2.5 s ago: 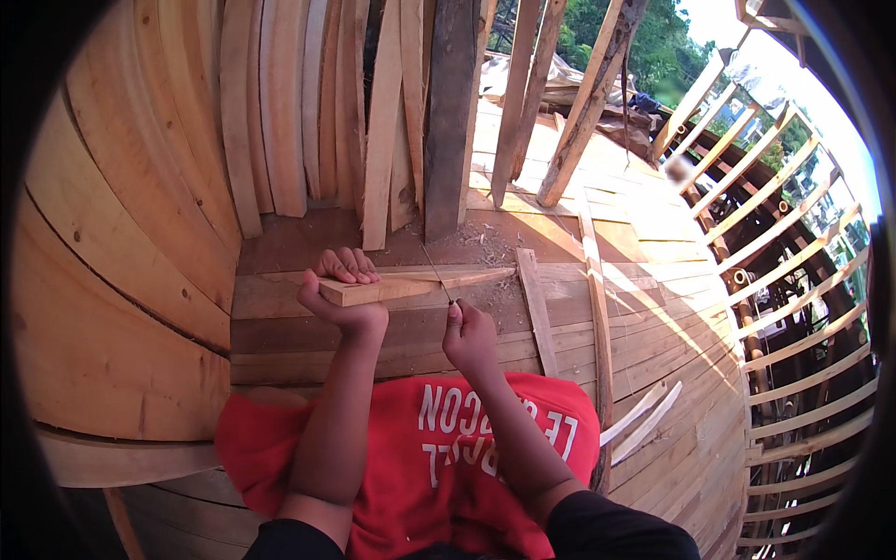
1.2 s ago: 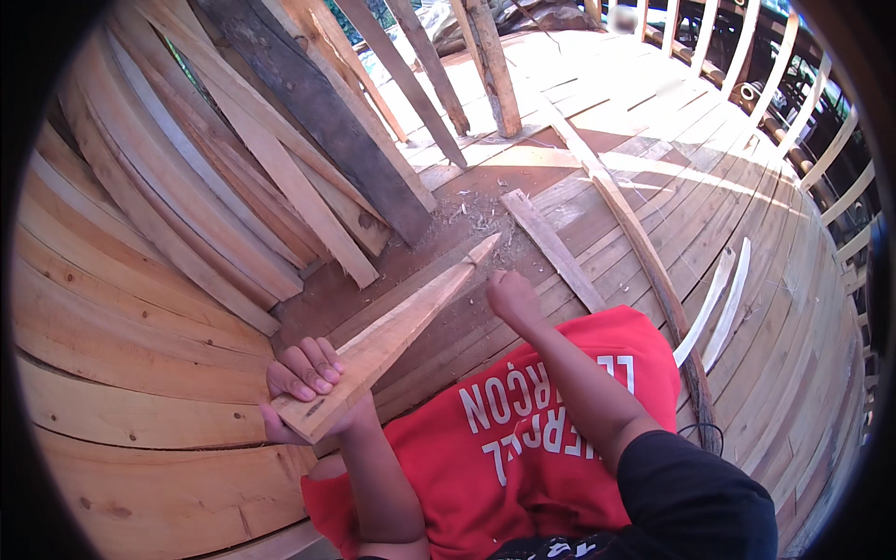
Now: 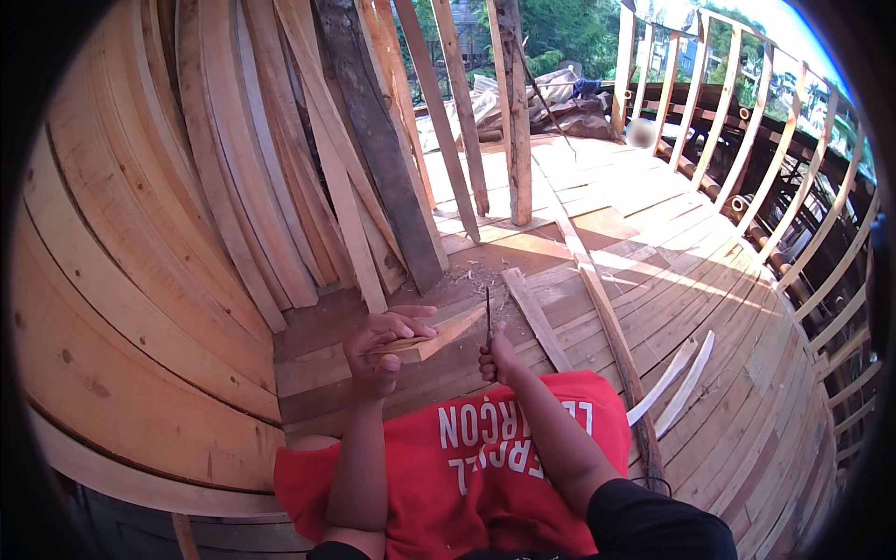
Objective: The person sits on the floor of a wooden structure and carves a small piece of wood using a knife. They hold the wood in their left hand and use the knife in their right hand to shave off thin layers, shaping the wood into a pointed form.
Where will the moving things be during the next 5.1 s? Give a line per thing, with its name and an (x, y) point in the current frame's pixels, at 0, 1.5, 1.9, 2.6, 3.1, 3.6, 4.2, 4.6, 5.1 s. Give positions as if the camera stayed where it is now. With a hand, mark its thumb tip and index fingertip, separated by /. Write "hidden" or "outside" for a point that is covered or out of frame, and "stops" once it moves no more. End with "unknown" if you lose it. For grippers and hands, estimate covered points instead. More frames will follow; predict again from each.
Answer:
tapered wooden piece: (437, 335) (343, 400) (332, 380) (317, 361) (322, 362) stops
thin-bladed knife: (489, 322) (478, 333) (481, 335) (395, 341) (391, 356) (383, 357) (389, 348) (368, 348) (417, 343)
left hand: (394, 368)/(408, 330) (216, 422)/(271, 375) (214, 391)/(261, 357) (212, 365)/(258, 356) (193, 364)/(235, 370) (190, 366)/(216, 370) stops
right hand: (500, 321)/(488, 352) (491, 331)/(482, 364) (490, 332)/(484, 363) (413, 358)/(423, 376) (422, 362)/(435, 385) (402, 368)/(417, 391) (403, 358)/(415, 383) (399, 358)/(411, 382) (423, 347)/(435, 374)

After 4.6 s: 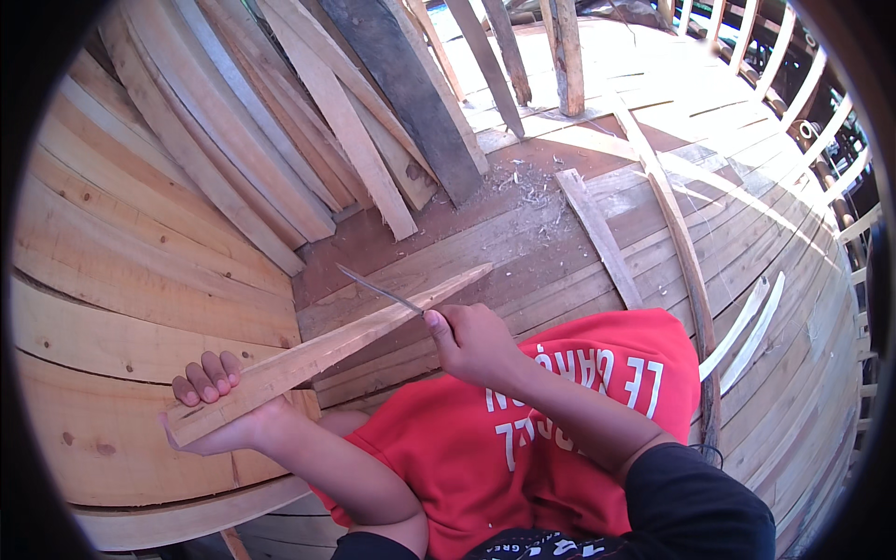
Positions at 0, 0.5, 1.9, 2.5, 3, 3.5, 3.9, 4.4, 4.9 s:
tapered wooden piece: (325, 350) (325, 353) (339, 368) (353, 394) (361, 362) (389, 332) (432, 264) (442, 196) (468, 202)
thin-bladed knife: (392, 297) (458, 277) (446, 283) (398, 294) (468, 282) (476, 273) (464, 241) (461, 233) (502, 244)
left hand: (163, 404)/(196, 398) (164, 407)/(195, 405) (173, 434)/(218, 417) (188, 463)/(244, 446) (173, 432)/(224, 420) (132, 363)/(224, 349) (139, 193)/(276, 196) (188, 83)/(295, 114) (144, 114)/(267, 136)
right hand: (434, 309)/(452, 333) (466, 284)/(482, 315) (470, 293)/(472, 312) (459, 303)/(463, 319) (485, 291)/(484, 307) (489, 277)/(483, 294) (492, 271)/(483, 284) (496, 255)/(480, 278) (503, 264)/(496, 278)

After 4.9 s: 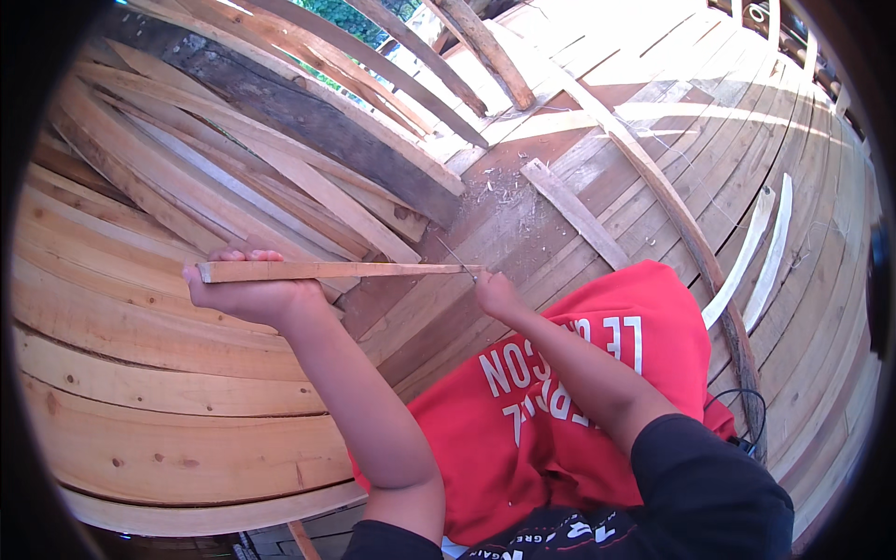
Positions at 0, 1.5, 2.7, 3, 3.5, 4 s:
tapered wooden piece: (336, 269) (325, 311) (330, 313) (335, 307) (325, 344) (330, 389)
thin-bladed knife: (462, 266) (383, 295) (405, 291) (471, 279) (445, 296) (405, 338)
left hand: (186, 287)/(233, 281) (193, 331)/(230, 329) (192, 339)/(233, 334) (195, 334)/(233, 332) (202, 387)/(238, 371) (237, 439)/(262, 432)
right hand: (465, 282)/(470, 294) (421, 297)/(424, 312) (432, 294)/(437, 309) (474, 287)/(481, 300) (454, 300)/(463, 312) (434, 331)/(448, 339)

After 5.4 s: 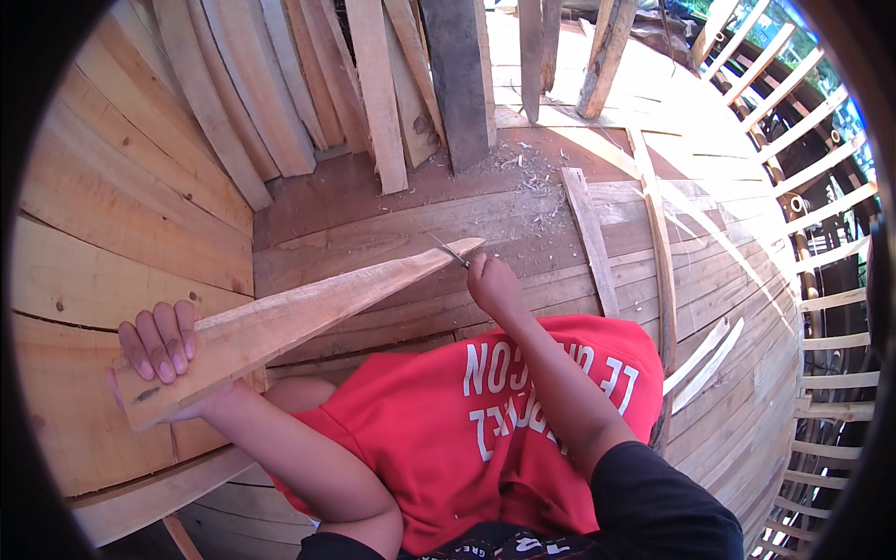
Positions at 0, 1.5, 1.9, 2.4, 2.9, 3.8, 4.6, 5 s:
tapered wooden piece: (301, 314) (288, 324) (285, 323) (293, 312) (291, 317) (300, 309) (284, 313) (360, 291)
thin-bladed knife: (456, 256) (437, 265) (437, 260) (459, 253) (415, 271) (463, 250) (463, 242) (493, 222)
left hand: (111, 369)/(147, 377) (112, 370)/(146, 378) (117, 365)/(146, 371) (122, 359)/(148, 365) (120, 364)/(146, 369) (126, 359)/(145, 361) (111, 336)/(154, 334) (189, 310)/(241, 314)
right hand: (469, 259)/(470, 286) (453, 274)/(464, 292) (453, 273)/(466, 296) (461, 263)/(474, 285) (428, 281)/(444, 301) (462, 260)/(471, 283) (468, 253)/(476, 265) (498, 239)/(496, 264)

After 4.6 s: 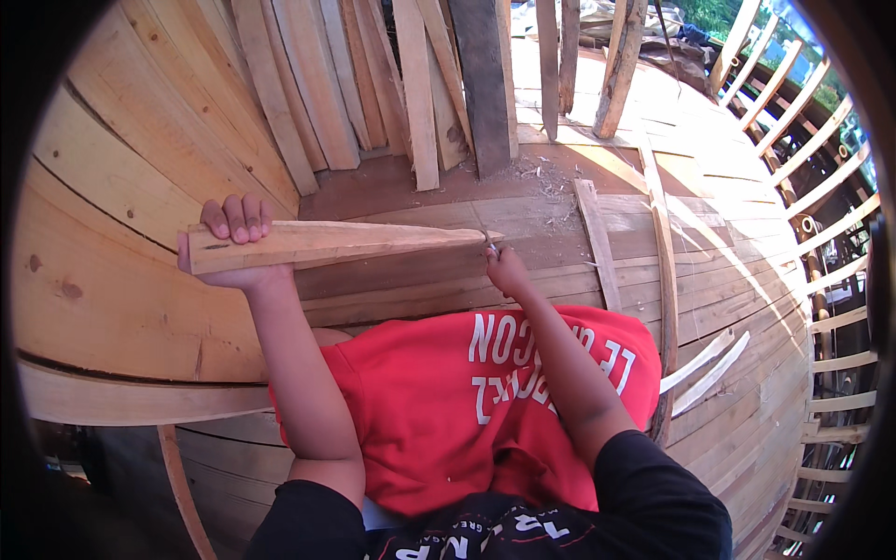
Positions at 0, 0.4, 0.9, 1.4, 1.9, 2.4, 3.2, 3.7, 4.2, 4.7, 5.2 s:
tapered wooden piece: (336, 241) (398, 235) (395, 228) (386, 227) (382, 230) (378, 236) (386, 230) (385, 230) (387, 229) (388, 229) (380, 232)
thin-bladed knife: (487, 237) (514, 219) (507, 214) (499, 215) (491, 217) (486, 222) (496, 217) (487, 216) (495, 213) (490, 217) (485, 214)
left hand: (183, 231)/(226, 235) (259, 225)/(300, 237) (245, 223)/(282, 240) (239, 221)/(268, 240) (230, 224)/(261, 240) (226, 231)/(250, 245) (231, 228)/(260, 240) (227, 225)/(258, 242) (232, 223)/(262, 239) (236, 224)/(262, 240) (225, 223)/(257, 242)
right hand: (490, 246)/(497, 259) (517, 233)/(514, 257) (513, 229)/(513, 258) (511, 232)/(509, 259) (510, 234)/(508, 259) (499, 238)/(494, 264) (502, 231)/(501, 259) (495, 226)/(504, 261) (501, 226)/(505, 259) (498, 230)/(505, 262) (491, 227)/(506, 263)

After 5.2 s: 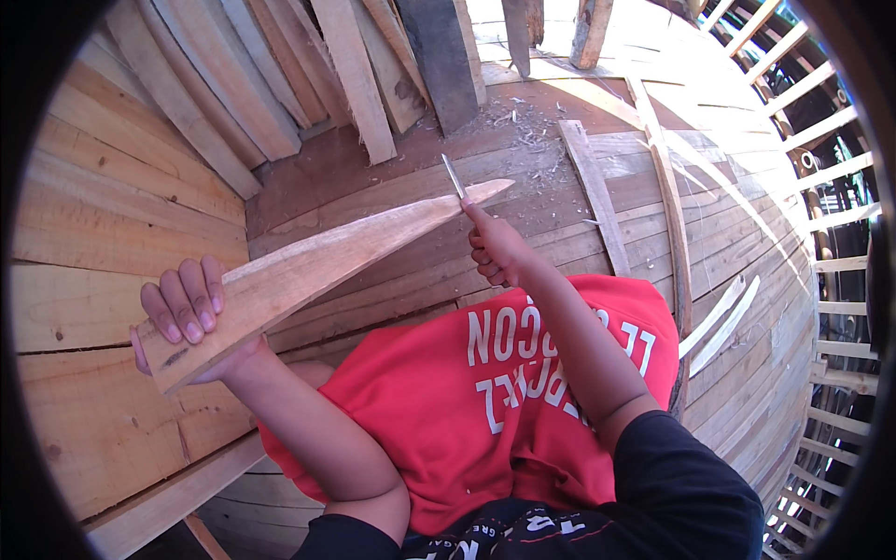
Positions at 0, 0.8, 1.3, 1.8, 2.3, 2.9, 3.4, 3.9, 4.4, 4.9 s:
tapered wooden piece: (319, 267) (323, 264) (323, 263) (322, 263) (319, 268) (323, 262) (342, 259) (364, 293) (392, 301) (374, 254)
thin-bladed knife: (458, 185) (460, 178) (459, 189) (456, 177) (453, 193) (571, 89) (603, 118) (460, 206) (427, 206) (478, 195)
left hand: (132, 335)/(173, 342) (148, 332)/(179, 333) (146, 334)/(179, 337) (147, 330)/(180, 334) (141, 339)/(173, 344) (154, 322)/(189, 327) (164, 301)/(213, 305) (166, 351)/(228, 348) (172, 396)/(246, 376) (160, 339)/(208, 331)
right hand: (467, 199)/(493, 241) (465, 196)/(491, 236) (467, 197)/(495, 237) (464, 197)/(492, 237) (468, 202)/(497, 242) (571, 133)/(554, 195) (605, 161)/(610, 152) (485, 220)/(482, 235) (474, 210)/(472, 232) (508, 201)/(503, 224)

